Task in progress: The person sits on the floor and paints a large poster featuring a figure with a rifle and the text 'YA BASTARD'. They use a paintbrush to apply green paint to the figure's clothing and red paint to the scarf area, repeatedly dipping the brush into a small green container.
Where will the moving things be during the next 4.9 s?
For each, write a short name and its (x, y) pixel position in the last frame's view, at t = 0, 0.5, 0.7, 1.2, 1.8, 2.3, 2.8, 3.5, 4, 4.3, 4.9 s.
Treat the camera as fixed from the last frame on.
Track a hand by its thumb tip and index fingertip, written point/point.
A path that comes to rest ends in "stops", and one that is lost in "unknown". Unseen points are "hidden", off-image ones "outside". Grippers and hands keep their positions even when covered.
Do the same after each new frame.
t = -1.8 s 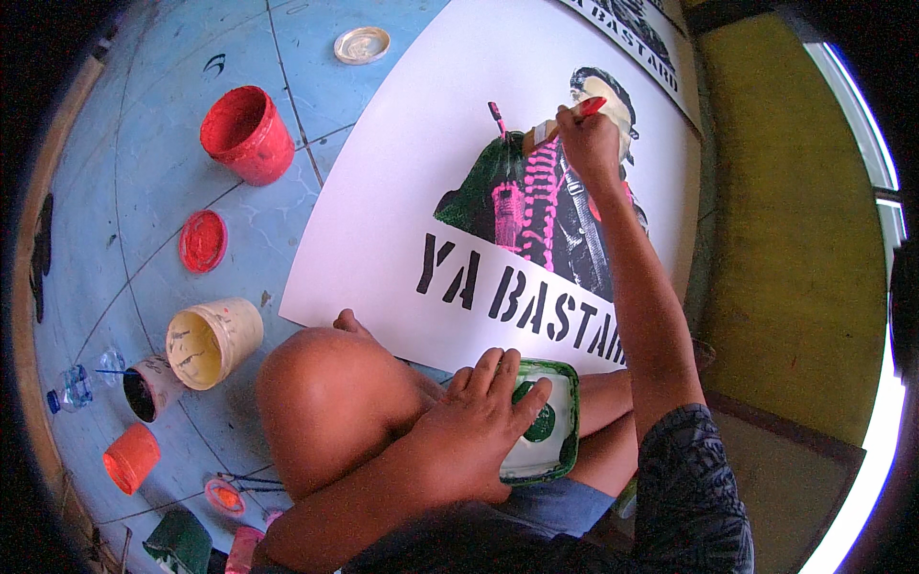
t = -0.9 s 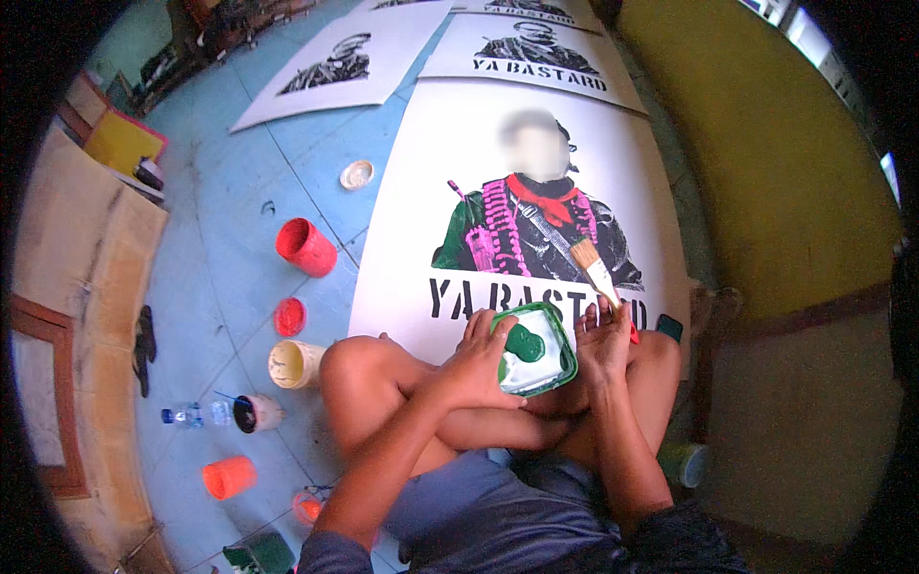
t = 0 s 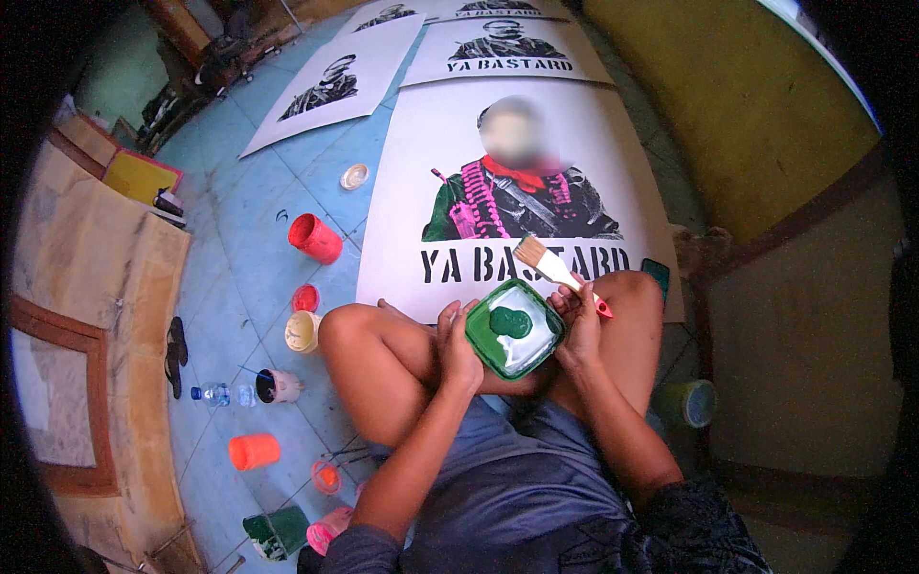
wooden paintbrush with red-tipped handle: (561, 273) (556, 259) (579, 244) (531, 247) (541, 238) (590, 199) (520, 174) (508, 174) (513, 171) (527, 195) (534, 201)
square green plastic lid used as a paint palette: (514, 329) (506, 314) (490, 286) (487, 278) (491, 276) (485, 282) (481, 280) stops
left hand: (461, 310)/(461, 300) (452, 308)/(483, 292) (436, 278)/(467, 262) (439, 270)/(469, 254) (442, 271)/(468, 255) (435, 284)/(460, 267) (431, 286)/(456, 269) stops
right hand: (591, 283)/(571, 275) (589, 266)/(568, 259) (604, 240)/(587, 239) (535, 232)/(534, 241) (551, 221)/(544, 230) (602, 188)/(593, 194) (518, 169)/(527, 175) (507, 169)/(514, 173) (508, 164)/(519, 169) (523, 188)/(534, 191) (534, 198)/(535, 197)

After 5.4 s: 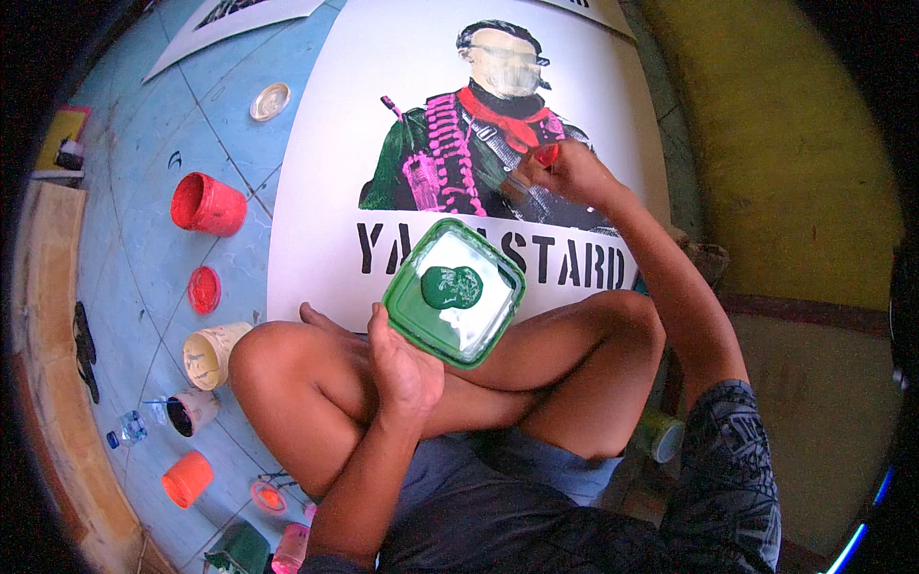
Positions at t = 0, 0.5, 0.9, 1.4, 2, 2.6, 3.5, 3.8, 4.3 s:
wooden paintbrush with red-tipped handle: (528, 171) (517, 160) (528, 163) (533, 160) (536, 193) (544, 196) (556, 202) (548, 165) (546, 174)
right hand: (522, 172)/(527, 169) (514, 165)/(519, 161) (528, 167)/(530, 161) (534, 165)/(537, 165) (537, 193)/(537, 192) (548, 197)/(543, 192) (554, 197)/(557, 197) (549, 165)/(545, 161) (540, 169)/(549, 173)

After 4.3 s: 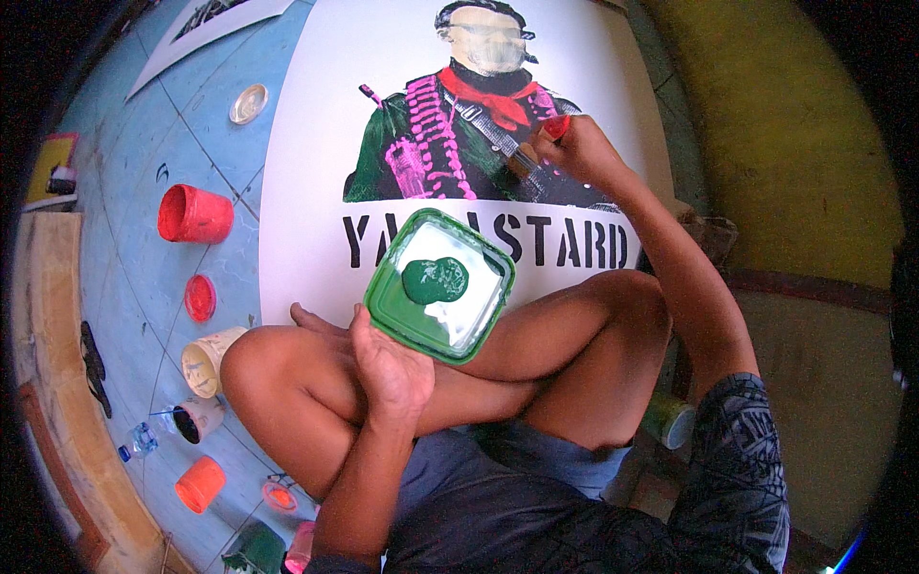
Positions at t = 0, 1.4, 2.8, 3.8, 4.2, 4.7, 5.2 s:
wooden paintbrush with red-tipped handle: (536, 149) (557, 159) (533, 173) (546, 177) (552, 178) (538, 175) (562, 173)
right hand: (529, 145)/(539, 148) (558, 162)/(554, 157) (537, 175)/(534, 170) (543, 182)/(552, 173) (550, 183)/(556, 176) (538, 180)/(535, 171) (566, 178)/(562, 167)

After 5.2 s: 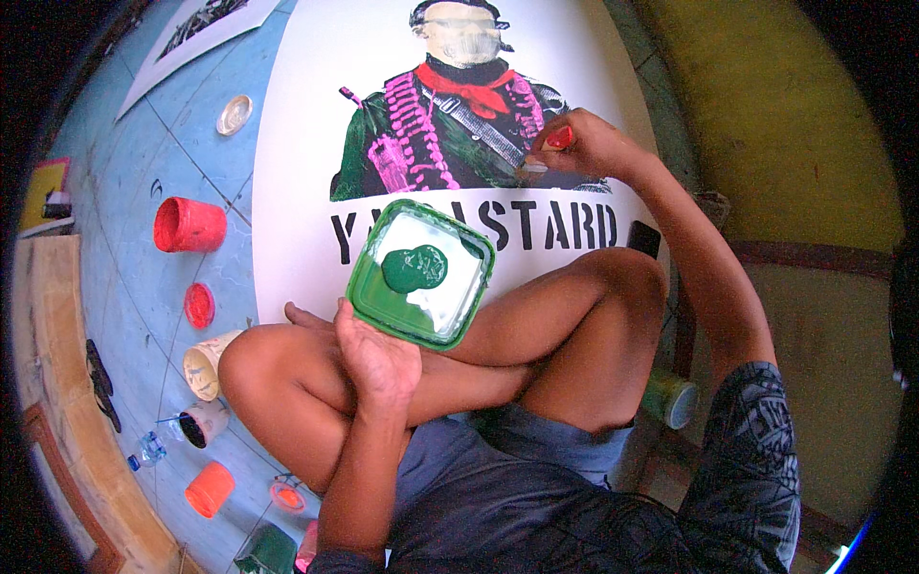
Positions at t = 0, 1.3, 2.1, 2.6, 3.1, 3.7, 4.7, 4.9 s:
wooden paintbrush with red-tipped handle: (543, 155) (648, 163) (658, 165) (659, 165) (660, 165) (659, 165) (666, 166) (676, 167)
square green plastic lid used as a paint palette: (421, 274) (483, 372) stops
left hand: (343, 296)/(367, 266) (463, 288)/(451, 269) (533, 259)/(541, 195) (520, 254)/(531, 191) (486, 236)/(488, 176) (509, 234)/(522, 195) (245, 307)/(238, 302) (214, 417)/(202, 406)
right hand: (546, 160)/(543, 150) (677, 183)/(655, 161) (693, 193)/(674, 170) (693, 193)/(677, 173) (695, 197)/(679, 172) (694, 196)/(678, 171) (696, 194)/(682, 173) (706, 198)/(691, 176)

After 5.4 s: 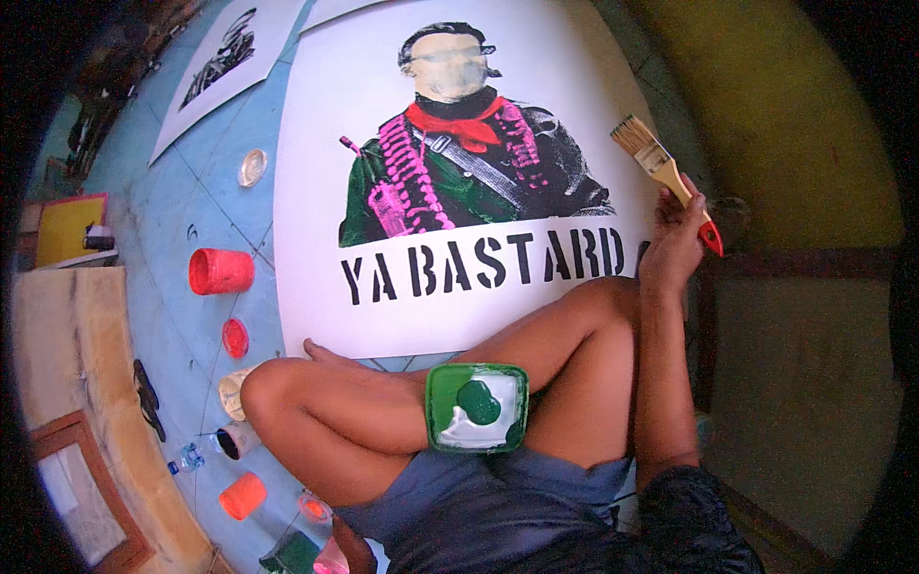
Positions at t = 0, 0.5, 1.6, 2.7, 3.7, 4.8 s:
wooden paintbrush with red-tipped handle: (665, 172) (658, 170) (650, 171) (562, 210) (520, 233) (576, 92)
square green plastic lid used as a paint palette: (477, 408) (477, 408) (479, 406) (443, 254) (444, 253) (450, 251)
left hand: (344, 508)/(340, 500) (343, 449)/(326, 423) (444, 359)/(459, 363) (397, 256)/(414, 243) (398, 255)/(415, 243) (395, 260)/(410, 250)
right hand: (700, 196)/(680, 174) (695, 193)/(676, 176) (683, 186)/(664, 179) (587, 194)/(578, 202) (532, 217)/(533, 227) (570, 84)/(583, 93)

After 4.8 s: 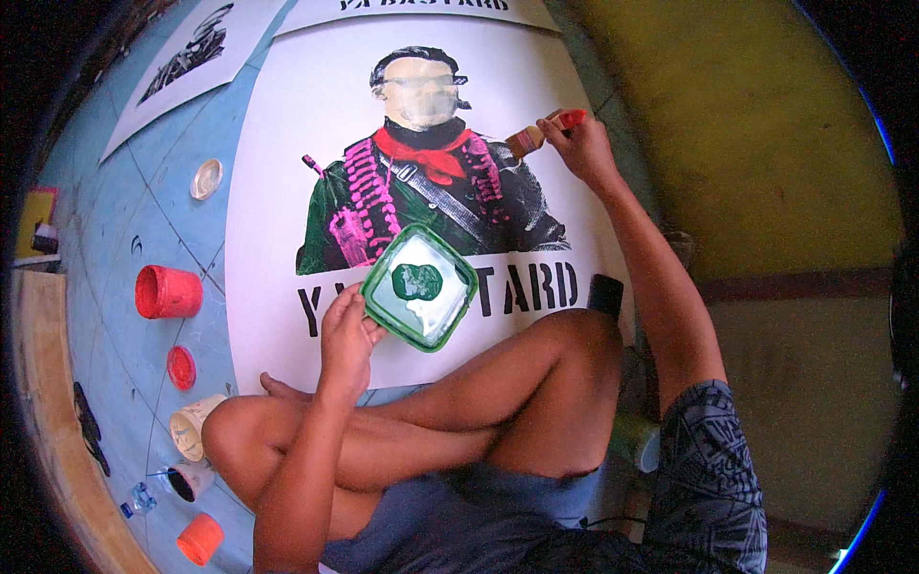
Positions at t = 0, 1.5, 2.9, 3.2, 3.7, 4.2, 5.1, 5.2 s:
wooden paintbrush with red-tipped handle: (543, 132) (510, 117) (506, 119) (523, 116) (512, 115) (524, 138) (514, 129) (515, 128)
square green plastic lid used as a paint palette: (419, 287) (428, 293) (430, 295) stops
right hand: (539, 124)/(549, 133) (503, 112)/(513, 109) (499, 114)/(515, 114) (514, 111)/(529, 114) (508, 112)/(519, 110) (516, 128)/(531, 130) (510, 120)/(525, 126) (509, 120)/(525, 127)

